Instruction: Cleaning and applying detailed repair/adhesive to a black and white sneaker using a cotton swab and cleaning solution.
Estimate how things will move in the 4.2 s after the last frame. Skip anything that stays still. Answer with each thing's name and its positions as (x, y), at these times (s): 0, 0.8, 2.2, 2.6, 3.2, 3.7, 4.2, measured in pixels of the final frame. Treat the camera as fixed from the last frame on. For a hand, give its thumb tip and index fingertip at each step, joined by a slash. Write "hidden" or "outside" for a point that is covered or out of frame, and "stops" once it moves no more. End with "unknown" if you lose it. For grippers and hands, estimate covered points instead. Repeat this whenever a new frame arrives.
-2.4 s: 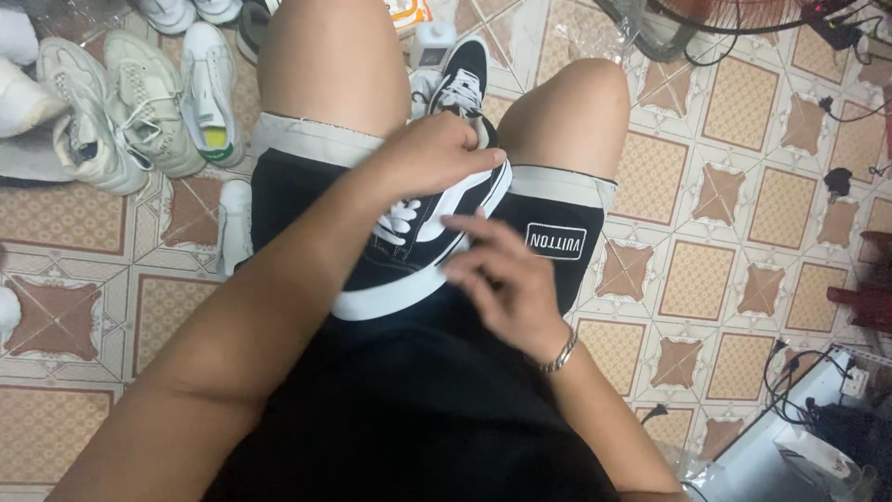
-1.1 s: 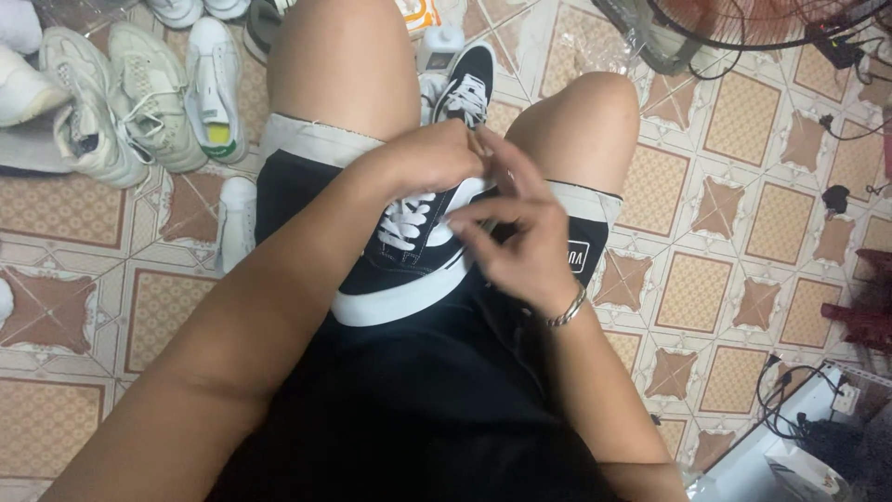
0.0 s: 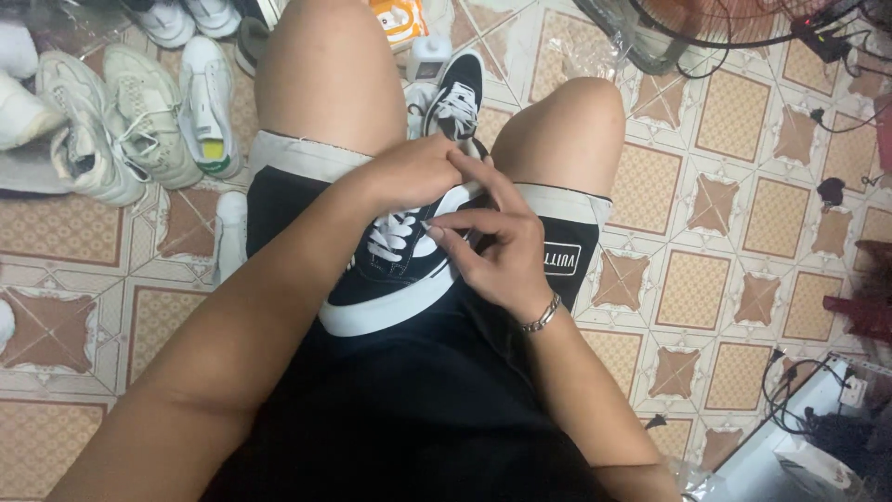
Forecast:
black and white sneaker: (404, 257) (402, 250) (409, 249) (409, 249) (406, 250) (405, 251) (437, 230)
small white cotton swab: (428, 226) (451, 216) (477, 194) (491, 185) (478, 198) (483, 187) (583, 198)
left hand: (472, 169)/(473, 178) (468, 166)/(472, 180) (472, 136)/(451, 193) (470, 142)/(446, 203) (470, 144)/(446, 202) (470, 150)/(447, 204) (503, 206)/(484, 197)
right hand: (441, 228)/(436, 216) (457, 212)/(453, 201) (467, 204)/(471, 194) (486, 191)/(489, 182) (487, 195)/(490, 190) (488, 188)/(491, 180) (588, 201)/(579, 193)

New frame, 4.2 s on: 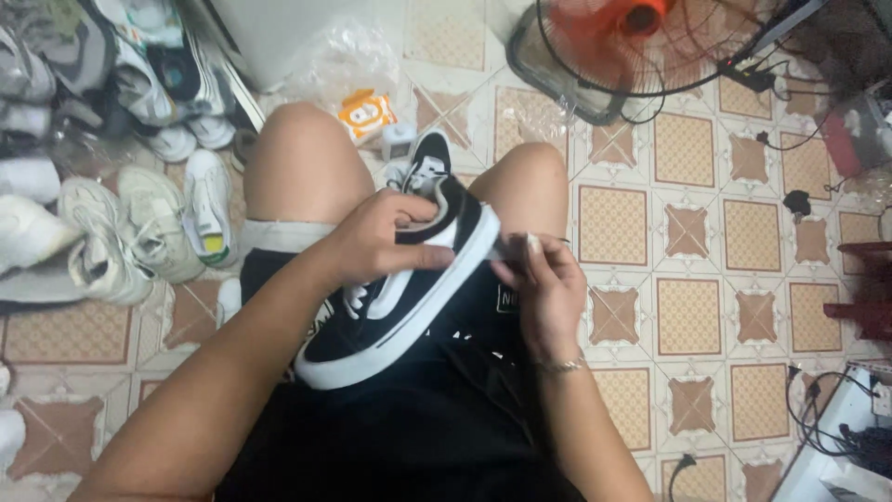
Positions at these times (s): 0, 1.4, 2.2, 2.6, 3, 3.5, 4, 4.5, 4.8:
black and white sneaker: (400, 286) (483, 317) (480, 318) (481, 316) (482, 316) (481, 316) (470, 320) stops
small white cotton swab: (531, 240) (524, 302) (522, 299) (505, 324) (515, 314) (499, 334) (471, 338) (506, 294) (506, 296)
left hand: (450, 256)/(438, 253) (464, 408)/(435, 376) (459, 409)/(444, 364) (457, 409)/(433, 380) (459, 409)/(439, 374) (462, 408)/(432, 384) (449, 407)/(415, 386) (451, 411)/(407, 388) (451, 411)/(407, 388)
right hand: (535, 242)/(527, 237) (531, 305)/(532, 299) (525, 304)/(523, 302) (523, 315)/(522, 315) (517, 327)/(513, 330) (495, 344)/(496, 345) (494, 338)/(487, 342) (516, 297)/(517, 291) (516, 301)/(517, 298)

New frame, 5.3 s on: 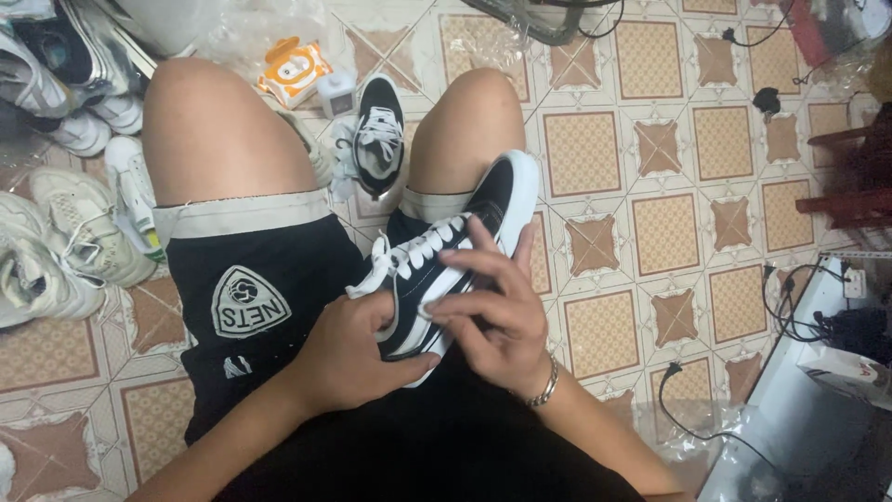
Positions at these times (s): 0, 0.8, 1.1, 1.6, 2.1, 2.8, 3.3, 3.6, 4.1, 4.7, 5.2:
black and white sneaker: (445, 268) (407, 285) (387, 295) (382, 296) (385, 288) (386, 297) (383, 295) (386, 296) (377, 292) (401, 293) (402, 298)
small white cotton swab: (422, 310) (411, 283) (390, 300) (387, 297) (381, 327) (397, 307) (385, 314) (388, 293) (472, 232) (438, 259) (426, 295)
left hand: (431, 363)/(382, 347) (419, 363)/(387, 341) (404, 360)/(379, 338) (409, 370)/(365, 340) (416, 375)/(368, 347) (412, 370)/(356, 348) (410, 371)/(353, 345) (414, 374)/(356, 345) (382, 381)/(367, 333) (395, 398)/(352, 359) (402, 406)/(357, 363)
right hand: (439, 312)/(437, 312) (423, 287)/(422, 284) (400, 289)/(398, 287) (395, 301)/(393, 296) (391, 331)/(390, 329) (401, 306)/(399, 308) (399, 309)/(389, 314) (388, 311)/(387, 310) (482, 235)/(477, 230) (447, 259)/(447, 251) (439, 283)/(436, 283)

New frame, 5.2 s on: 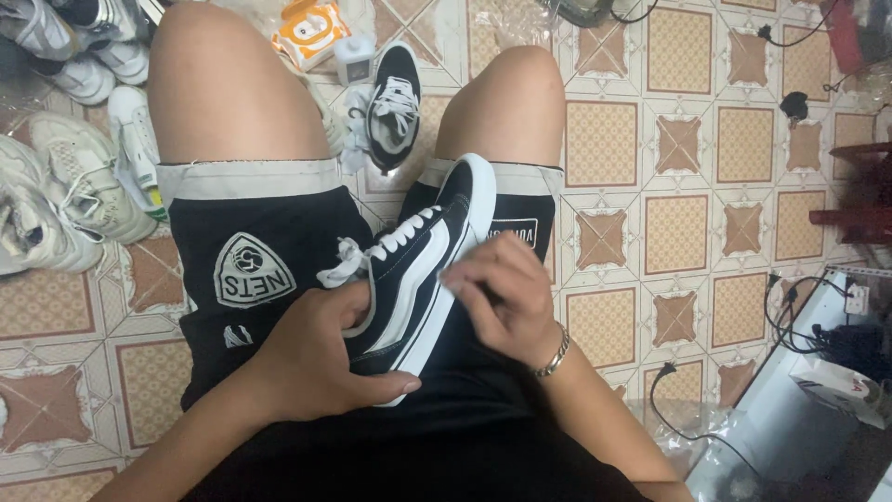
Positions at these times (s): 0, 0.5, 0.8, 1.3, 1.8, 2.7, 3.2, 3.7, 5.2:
black and white sneaker: (417, 276) (426, 269) (424, 270) (428, 272) (433, 276) (425, 266) (421, 269) (413, 260) (397, 249)
small white cotton swab: (443, 276) (474, 228) (462, 262) (469, 249) (473, 232) (516, 187) (468, 238) (458, 248) (401, 344)
left hand: (407, 388)/(364, 338) (419, 390)/(387, 338) (418, 390)/(391, 332) (423, 392)/(395, 330) (425, 396)/(404, 319) (418, 391)/(372, 339) (420, 378)/(369, 332) (389, 303)/(378, 316) (391, 247)/(400, 257)
right hand: (458, 265)/(456, 264) (481, 233)/(485, 226) (473, 256)/(476, 255) (486, 244)/(488, 242) (480, 233)/(485, 231) (519, 194)/(521, 191) (474, 238)/(476, 234) (460, 259)/(457, 261) (413, 333)/(413, 333)

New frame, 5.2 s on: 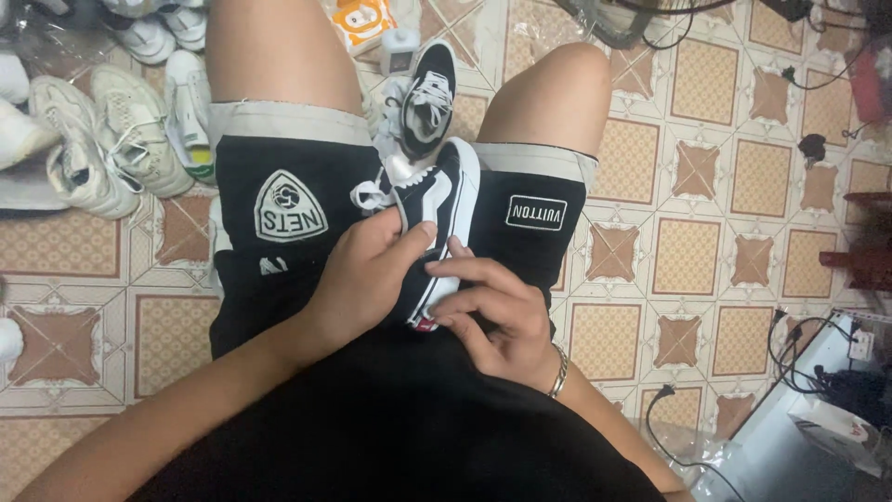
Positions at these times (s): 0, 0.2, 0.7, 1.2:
black and white sneaker: (432, 231) (423, 239) (414, 247) (409, 251)
small white cotton swab: (432, 315) (451, 274) (432, 311) (437, 312)
left hand: (428, 227)/(433, 241) (418, 222)/(441, 230) (409, 221)/(432, 229) (405, 219)/(430, 230)
right hand: (444, 306)/(444, 305) (458, 271)/(456, 270) (431, 315)/(429, 314) (450, 294)/(449, 300)

